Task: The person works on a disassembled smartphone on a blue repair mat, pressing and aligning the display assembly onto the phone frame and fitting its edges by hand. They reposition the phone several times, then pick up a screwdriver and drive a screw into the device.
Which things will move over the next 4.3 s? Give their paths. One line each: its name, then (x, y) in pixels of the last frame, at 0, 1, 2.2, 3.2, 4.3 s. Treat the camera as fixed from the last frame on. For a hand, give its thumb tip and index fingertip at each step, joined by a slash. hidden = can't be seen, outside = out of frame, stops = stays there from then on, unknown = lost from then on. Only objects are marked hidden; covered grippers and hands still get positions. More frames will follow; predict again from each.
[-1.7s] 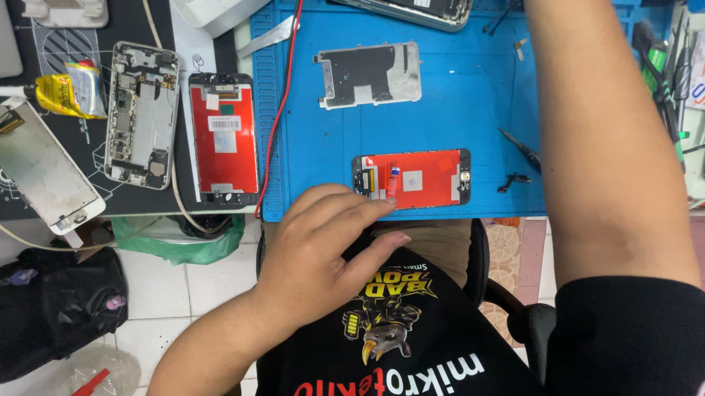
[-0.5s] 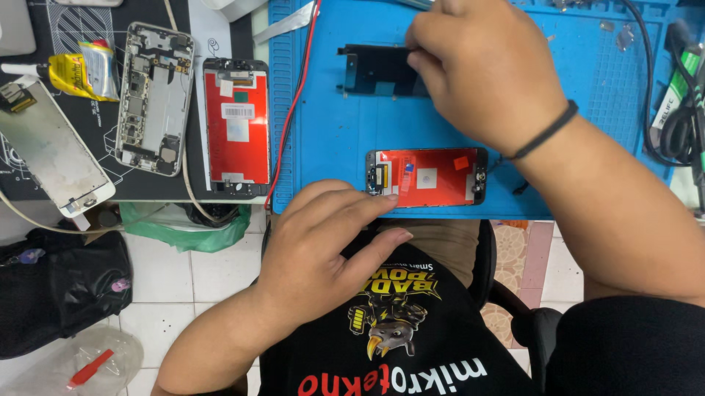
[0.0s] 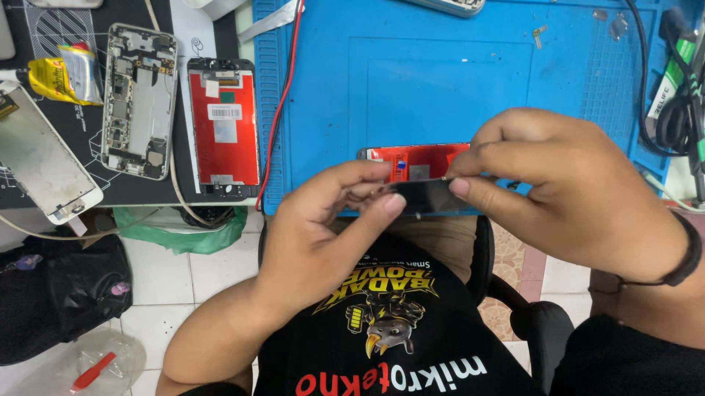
metal display shield plate: (424, 197) (425, 173) (417, 175) stops
left hand: (393, 207)/(382, 165) (362, 204)/(336, 172) (391, 221)/(371, 183) (384, 224)/(369, 180) (390, 209)/(382, 178)
right hand: (460, 191)/(456, 168) (457, 205)/(436, 141) (442, 208)/(416, 154) (443, 208)/(410, 165) (466, 205)/(437, 164)

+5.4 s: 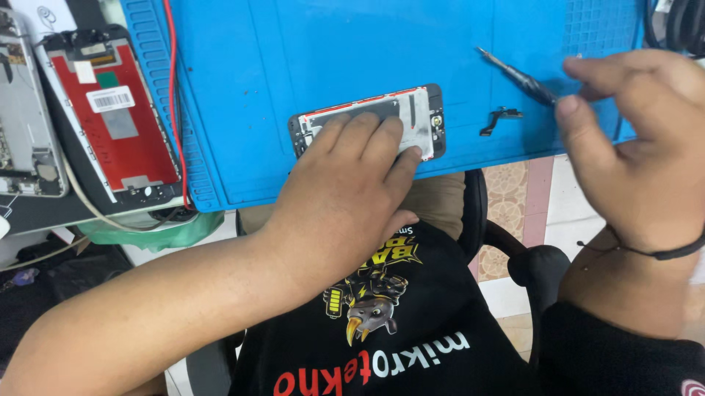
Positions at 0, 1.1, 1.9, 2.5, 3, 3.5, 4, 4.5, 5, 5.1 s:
small silver metal bracket: hidden (581, 60) (498, 99) (441, 125) stops
precision screwdriver: (527, 84) (527, 84) (527, 84) (527, 84) (527, 84) (527, 84) (527, 84) (542, 87) (567, 168) (565, 176)
left hand: (410, 225)/(412, 149) (415, 225)/(411, 150) (412, 225)/(409, 152) (409, 230)/(406, 149) (410, 232)/(404, 147) (408, 231)/(403, 147) (422, 228)/(408, 151) (431, 165)/(420, 129) (469, 144)/(481, 112) (470, 160)/(490, 126)
right hand: (578, 112)/(578, 86) (606, 71)/(595, 53) (604, 71)/(610, 61) (445, 127)/(443, 109) (433, 121)/(439, 105) (433, 119)/(441, 105) (563, 103)/(574, 86) (562, 105)/(577, 90) (579, 186)/(616, 163) (577, 189)/(607, 166)

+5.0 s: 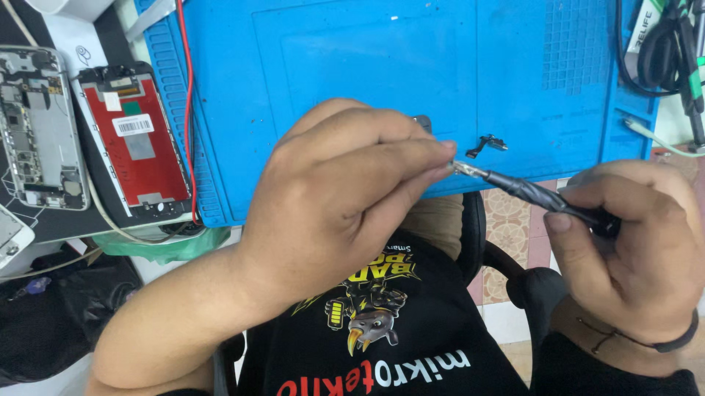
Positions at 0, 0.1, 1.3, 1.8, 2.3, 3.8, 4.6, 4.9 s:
precision screwdriver: (534, 195) (532, 202) (466, 156) (457, 114) (476, 112) (412, 183) (421, 174) (418, 183)
left hand: (438, 174)/(444, 148) (438, 187)/(450, 160) (392, 142)/(392, 133) (381, 82)/(380, 73) (372, 78)/(370, 73) (314, 195)/(307, 177) (332, 199)/(325, 163) (332, 198)/(325, 156)
right hand: (554, 211)/(584, 191) (551, 214)/(575, 194) (490, 171)/(475, 151) (485, 124)/(477, 109) (500, 126)/(496, 110) (450, 188)/(437, 165) (461, 183)/(445, 164) (459, 181)/(443, 172)

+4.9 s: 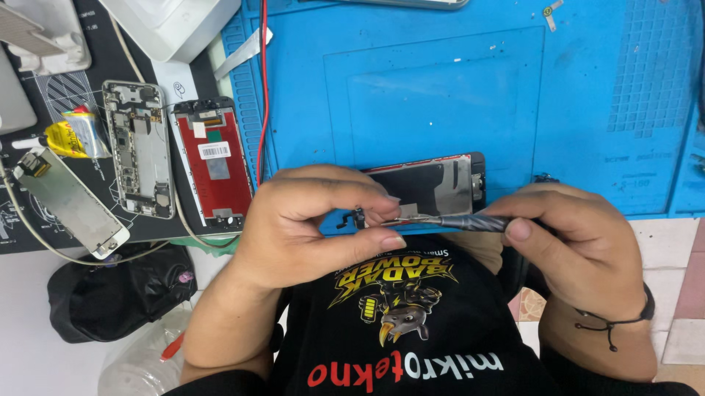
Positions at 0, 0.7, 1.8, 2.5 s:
precision screwdriver: (468, 222) (470, 228) (482, 242) (505, 224)
left hand: (391, 244)/(389, 208) (391, 241)/(386, 227) (418, 268)/(414, 227) (420, 234)/(419, 215)
right hand: (511, 225)/(495, 214) (507, 234)/(494, 216) (527, 247)/(516, 222) (529, 232)/(523, 209)

